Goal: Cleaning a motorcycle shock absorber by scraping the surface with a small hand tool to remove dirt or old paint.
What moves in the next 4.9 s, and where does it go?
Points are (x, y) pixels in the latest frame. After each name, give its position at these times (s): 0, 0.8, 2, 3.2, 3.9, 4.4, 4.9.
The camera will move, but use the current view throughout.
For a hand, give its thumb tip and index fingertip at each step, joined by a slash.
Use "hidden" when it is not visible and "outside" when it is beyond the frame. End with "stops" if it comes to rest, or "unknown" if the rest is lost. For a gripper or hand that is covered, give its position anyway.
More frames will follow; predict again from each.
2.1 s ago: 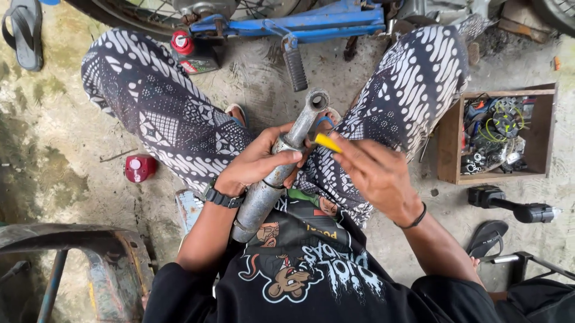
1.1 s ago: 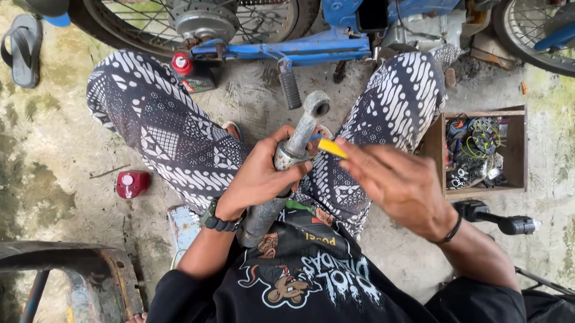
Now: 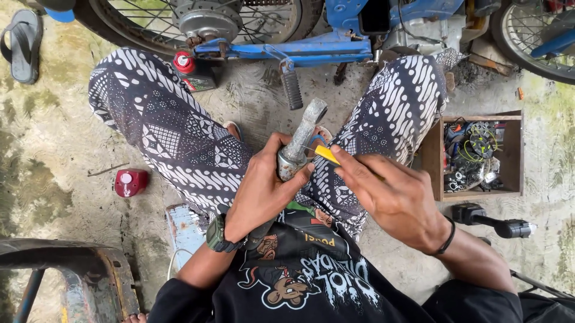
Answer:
grey metal shock absorber: (288, 167) (286, 165) (285, 163) (297, 139) (392, 165) (382, 178) (348, 174)
yellow utility knife: (337, 160) (344, 148) (339, 155) (353, 141) (495, 212) (554, 246) (466, 200)
left hand: (314, 165)/(300, 154) (310, 163)/(292, 155) (308, 161)/(289, 149) (316, 142)/(295, 121) (422, 181)/(408, 144) (407, 192)/(398, 164) (375, 181)/(364, 158)
right hand: (342, 173)/(341, 147) (339, 172)/(338, 146) (334, 169)/(331, 145) (343, 158)/(345, 135) (491, 219)/(487, 191) (555, 271)/(533, 224) (453, 215)/(463, 180)

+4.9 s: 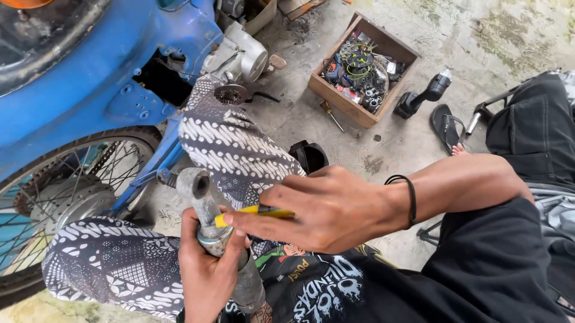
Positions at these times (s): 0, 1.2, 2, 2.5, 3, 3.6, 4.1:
grey metal shock absorber: (218, 242) (148, 289) (146, 288) (136, 284) (113, 269) (130, 220) (132, 216)
yellow utility knife: (253, 214) (167, 243) (159, 260) (157, 234) (130, 223) (135, 186) (134, 174)
left hand: (242, 225)/(223, 216) (162, 275)/(146, 270) (158, 274)/(144, 269) (149, 269)/(133, 267) (128, 255)/(110, 257) (141, 214)/(122, 225) (141, 209)/(126, 217)
right hand: (262, 228)/(228, 213) (185, 244)/(146, 261) (177, 257)/(138, 269) (176, 242)/(133, 256) (149, 228)/(107, 237) (164, 197)/(135, 190) (159, 187)/(136, 175)

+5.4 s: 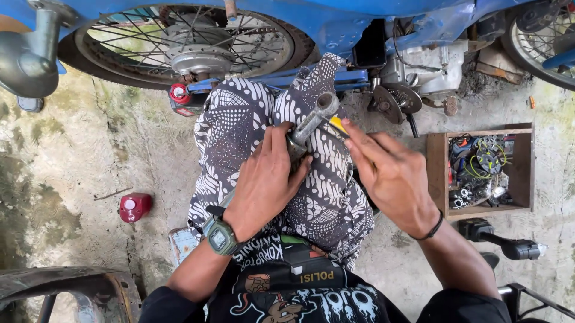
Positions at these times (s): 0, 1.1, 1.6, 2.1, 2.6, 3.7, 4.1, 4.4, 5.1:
grey metal shock absorber: (294, 148) (296, 167) (305, 170) (305, 166) (302, 166) (301, 166) (286, 191) (287, 219) (306, 204)
yellow utility knife: (343, 127) (367, 158) (370, 160) (352, 159) (342, 157) (343, 144) (384, 164) (435, 171) (371, 237)
left hand: (307, 160)/(290, 132) (308, 186)/(286, 162) (314, 186)/(296, 163) (311, 181)/(295, 161) (310, 182)/(294, 160) (308, 182)/(293, 162) (308, 196)/(295, 174) (306, 235)/(302, 208) (324, 219)/(304, 180)
right hand: (353, 148)/(343, 128) (365, 162)/(361, 145) (366, 163)/(359, 148) (360, 164)/(350, 152) (354, 167)/(343, 156) (353, 161)/(344, 154) (380, 172)/(379, 148) (423, 179)/(434, 153) (369, 246)/(367, 221)

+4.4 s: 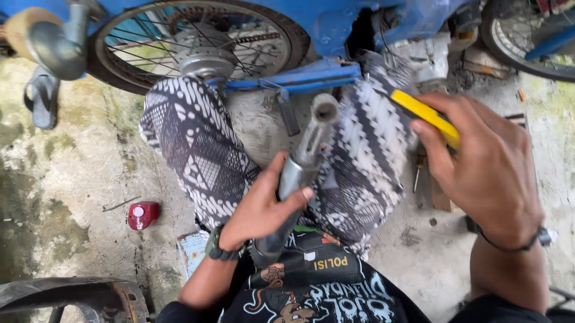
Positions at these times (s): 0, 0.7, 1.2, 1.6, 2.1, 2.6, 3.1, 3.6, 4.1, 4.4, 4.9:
grey metal shock absorber: (293, 182) (310, 167) (310, 159) (289, 152) (294, 164) (281, 168) (269, 165) (279, 162) stops
yellow utility knife: (424, 116) (371, 172) (357, 161) (401, 175) (364, 194) (343, 181) (362, 197) (340, 209) (315, 195) (316, 193) (314, 187)
left hand: (312, 193)/(306, 172) (328, 178)/(307, 146) (327, 165)/(300, 137) (312, 151)/(288, 133) (316, 164)/(298, 145) (306, 160)/(302, 150) (293, 156)/(284, 145) (310, 155)/(297, 147) (314, 153)/(304, 150) stops
right hand: (415, 123)/(422, 100) (370, 181)/(365, 157) (361, 177)/(355, 151) (392, 184)/(393, 156) (364, 208)/(366, 179) (346, 194)/(347, 178) (360, 209)/(362, 193) (339, 219)/(336, 185) (322, 207)/(311, 177) (321, 203)/(311, 177) (328, 210)/(317, 183)

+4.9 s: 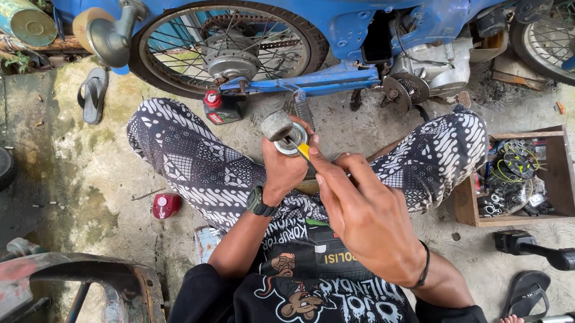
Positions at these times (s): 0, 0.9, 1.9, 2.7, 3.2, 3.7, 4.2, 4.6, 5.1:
grey metal shock absorber: (288, 141) (287, 136) (288, 138) (275, 130) (293, 133) (284, 159) (284, 158) (286, 155) (281, 159)
yellow utility knife: (310, 157) (330, 144) (332, 155) (359, 64) (338, 123) (337, 156) (338, 131) (320, 114) (319, 130)
left hand: (317, 135)/(309, 134) (310, 127)/(293, 123) (313, 130)/(296, 121) (297, 124)/(284, 117) (312, 113)/(307, 117) (307, 141)/(299, 147) (310, 143)/(296, 138) (304, 131)/(300, 128) (301, 135)/(284, 130)
right hand: (322, 180)/(313, 153) (336, 166)/(331, 148) (338, 163)/(334, 154) (359, 77)/(366, 67) (322, 128)/(327, 139) (328, 157)/(324, 161) (332, 138)/(332, 125) (318, 119)/(315, 104) (317, 138)/(312, 120)

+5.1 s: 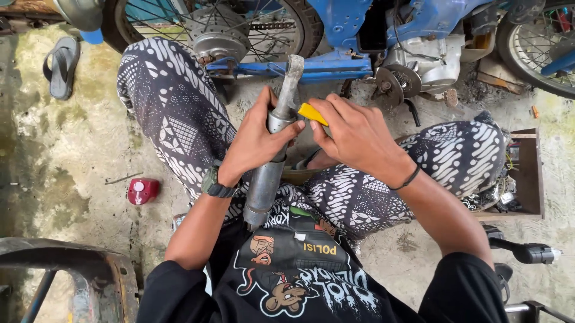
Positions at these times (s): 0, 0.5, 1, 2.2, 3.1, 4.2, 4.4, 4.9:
grey metal shock absorber: (273, 144) (276, 150) (280, 149) stops
yellow utility knife: (316, 115) (316, 124) (321, 127) (332, 126) (323, 146) (327, 145) (323, 152) (342, 144)
left hand: (296, 120)/(278, 113) (303, 135)/(291, 121) (306, 138)/(293, 123) (298, 147)/(295, 126) (301, 149)/(294, 131) stops
right hand: (313, 122)/(309, 103) (315, 135)/(314, 112) (318, 136)/(320, 112) (332, 139)/(326, 122) (330, 153)/(325, 129) (332, 155)/(324, 133) (329, 160)/(324, 136) (345, 160)/(349, 134)

